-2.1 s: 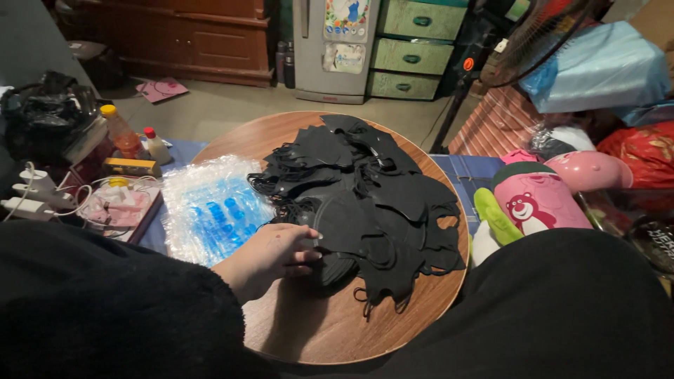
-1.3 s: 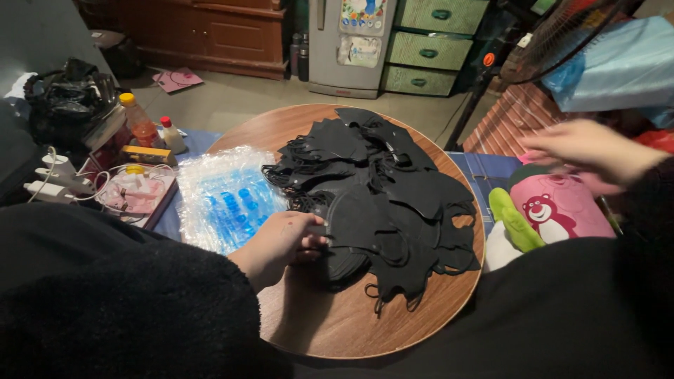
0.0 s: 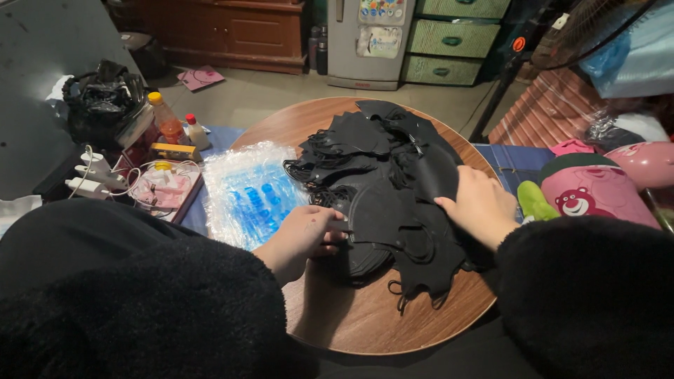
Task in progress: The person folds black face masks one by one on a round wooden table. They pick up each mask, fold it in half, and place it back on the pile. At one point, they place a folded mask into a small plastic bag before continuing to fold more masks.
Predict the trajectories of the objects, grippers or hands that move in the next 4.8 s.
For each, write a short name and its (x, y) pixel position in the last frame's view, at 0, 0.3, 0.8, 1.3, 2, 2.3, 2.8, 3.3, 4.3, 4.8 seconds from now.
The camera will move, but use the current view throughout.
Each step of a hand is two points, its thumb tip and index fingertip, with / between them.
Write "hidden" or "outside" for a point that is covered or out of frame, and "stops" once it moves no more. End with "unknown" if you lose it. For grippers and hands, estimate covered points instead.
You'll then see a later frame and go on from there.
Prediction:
black face mask: (437, 175) (431, 172) (407, 176) (364, 217) (361, 216) (363, 216) (360, 216) (336, 204) (360, 215) (363, 216)
black face mask: hidden hidden hidden hidden (445, 184) (446, 183) (436, 168) (402, 184) (368, 212) (370, 214)
left hand: (334, 213)/(342, 219) (335, 209)/(343, 219) (336, 173)/(357, 211) (369, 213)/(373, 228) (361, 207)/(364, 226) (362, 210)/(364, 228) (359, 210)/(362, 229) (349, 192)/(353, 213) (369, 208)/(371, 224) (369, 211)/(371, 230)
right hand: (442, 203)/(462, 173) (440, 193)/(447, 173) (424, 149)/(430, 147) (408, 180)/(412, 172) (443, 203)/(466, 192) (443, 206)/(466, 196) (437, 183)/(450, 177) (412, 149)/(422, 155) (371, 188)/(366, 171) (370, 193)/(368, 179)

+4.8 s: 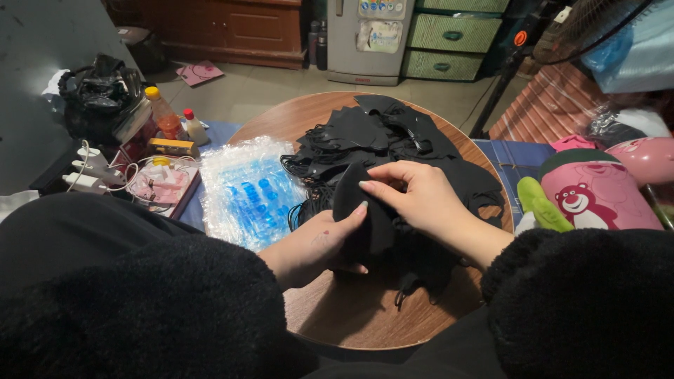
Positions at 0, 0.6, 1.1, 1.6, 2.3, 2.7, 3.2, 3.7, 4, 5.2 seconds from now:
black face mask: (361, 211) (363, 215) (319, 192) (319, 192) (318, 191) (327, 191) (328, 186) (354, 205) (354, 207) (347, 202)
black face mask: hidden hidden (434, 178) (426, 182) (403, 170) (367, 185) (367, 188) (362, 203) (362, 205) hidden
left hand: (368, 206)/(370, 225) (371, 203)/(379, 224) (312, 177)/(318, 197) (307, 177)/(317, 195) (306, 174)/(316, 194) (340, 168)/(348, 196) (354, 161)/(358, 191) (367, 180)/(371, 205) (363, 184)/(370, 213) (324, 171)/(341, 208)
right hand: (369, 188)/(367, 174) (367, 191)/(367, 181) (403, 207)/(414, 199) (388, 216)/(404, 189) (412, 165)/(421, 160) (384, 173)/(391, 153) (382, 167)/(381, 150) (371, 179)/(368, 162) (371, 181)/(367, 166) (381, 212)/(379, 172)

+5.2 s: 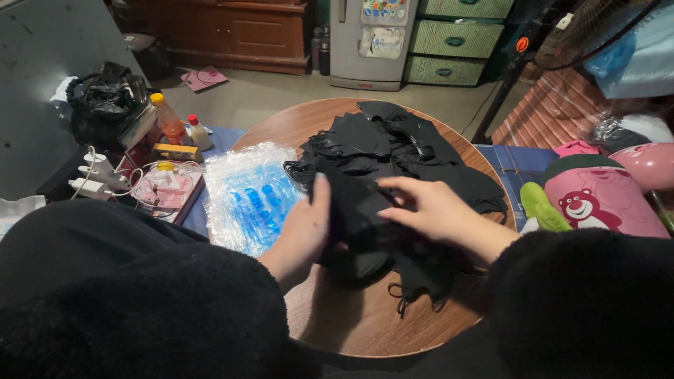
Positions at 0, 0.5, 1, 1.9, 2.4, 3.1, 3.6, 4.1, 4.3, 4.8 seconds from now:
black face mask: (348, 208) (350, 214) (352, 214) (350, 212) (343, 209) (357, 211) (360, 216) (362, 221) (361, 231) (362, 227)
black face mask: (442, 179) (445, 184) (447, 184) (449, 143) (405, 166) (364, 210) (366, 215) hidden hidden hidden
left hand: (325, 178)/(342, 213) (334, 180)/(346, 220) (336, 180)/(348, 219) (337, 175)/(350, 216) (324, 174)/(344, 207) (369, 186)/(377, 213) (373, 200)/(377, 227) (372, 201)/(375, 231) (370, 210)/(369, 236) (363, 219)/(359, 232)
right hand: (382, 218)/(379, 178) (436, 189)/(459, 178) (441, 201)/(470, 189) (459, 135)/(466, 139) (418, 134)/(424, 144) (370, 185)/(362, 156) (368, 188)/(361, 166) (366, 193)/(361, 166) (355, 204)/(344, 169) (350, 207)/(342, 177)

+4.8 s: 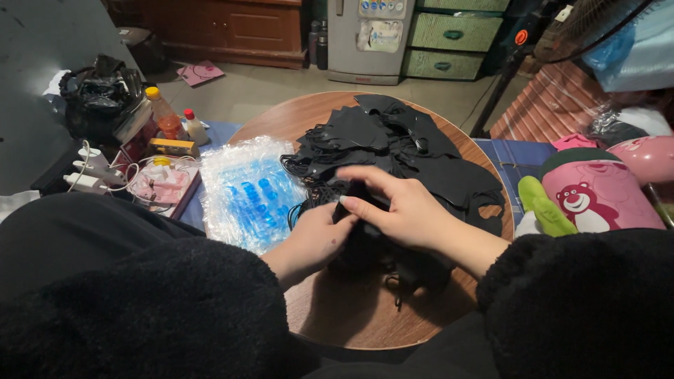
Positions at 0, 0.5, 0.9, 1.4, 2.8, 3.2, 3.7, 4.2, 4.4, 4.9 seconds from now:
black face mask: (360, 223) (357, 218) (353, 208) (347, 201) (345, 206) (340, 205) (333, 199) (355, 207) (355, 207) (356, 212)
black face mask: hidden hidden hidden (444, 177) (435, 154) (428, 150) (371, 194) (362, 206) (362, 206) (361, 211)
left hand: (362, 214)/(357, 227) (342, 219)/(341, 219) (351, 188)/(349, 211) (333, 174)/(338, 202) (335, 180)/(339, 209) (333, 180)/(340, 207) (355, 179)/(358, 206) (371, 195)/(372, 216) (369, 194)/(371, 217) (370, 197)/(370, 222)
right hand: (348, 203)/(341, 172) (345, 206)/(352, 166) (364, 202)/(363, 183) (439, 191)/(466, 176) (445, 158)/(452, 160) (444, 121)/(450, 133) (376, 174)/(376, 151) (369, 180)/(361, 163) (368, 182)/(361, 165) (366, 186)/(361, 170)

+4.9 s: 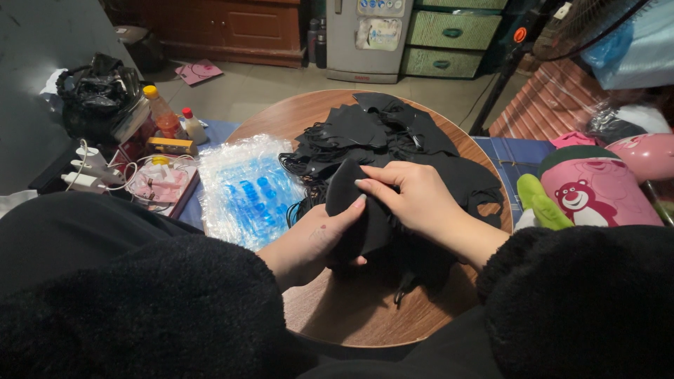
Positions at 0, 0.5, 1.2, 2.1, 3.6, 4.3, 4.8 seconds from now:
black face mask: hidden hidden hidden (440, 176) (440, 174) (440, 172) (434, 161)
left hand: (370, 195)/(370, 221) (349, 217)/(351, 215) (354, 217)/(350, 216) (330, 172)/(337, 203) (337, 177)/(344, 207) (343, 213)/(347, 198) (344, 211)/(346, 201)
right hand: (366, 184)/(361, 169) (344, 187)/(360, 162) (341, 195)/(347, 182) (428, 182)/(449, 170) (443, 194)/(466, 187) (454, 173)/(456, 186) (447, 159)/(453, 169)

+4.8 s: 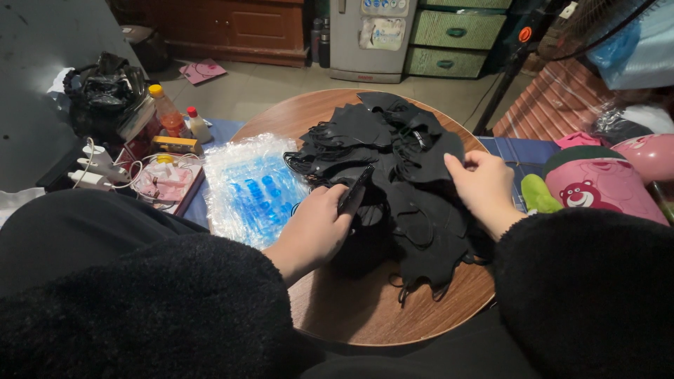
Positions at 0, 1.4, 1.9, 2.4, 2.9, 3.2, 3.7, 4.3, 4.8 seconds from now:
black face mask: (360, 202) (361, 204) (361, 207) (363, 217) (360, 222) (357, 208) (343, 199) (352, 202) (351, 205)
black face mask: (437, 160) (368, 202) (367, 206) hidden hidden hidden hidden hidden hidden
left hand: (347, 209)/(349, 199) (375, 187)/(376, 213) (377, 192)/(376, 217) (375, 204)/(371, 228) (372, 212)/(366, 235) (370, 181)/(361, 216) (341, 165)/(346, 200) (349, 174)/(352, 208) (348, 178)/(351, 210)
right hand: (450, 158)/(456, 168) (374, 177)/(363, 153) (371, 181)/(363, 163) (360, 184)/(353, 148) (353, 198)/(340, 179) (374, 204)/(366, 159) (424, 175)/(439, 165) (442, 192)/(468, 186) (445, 194)/(475, 183)

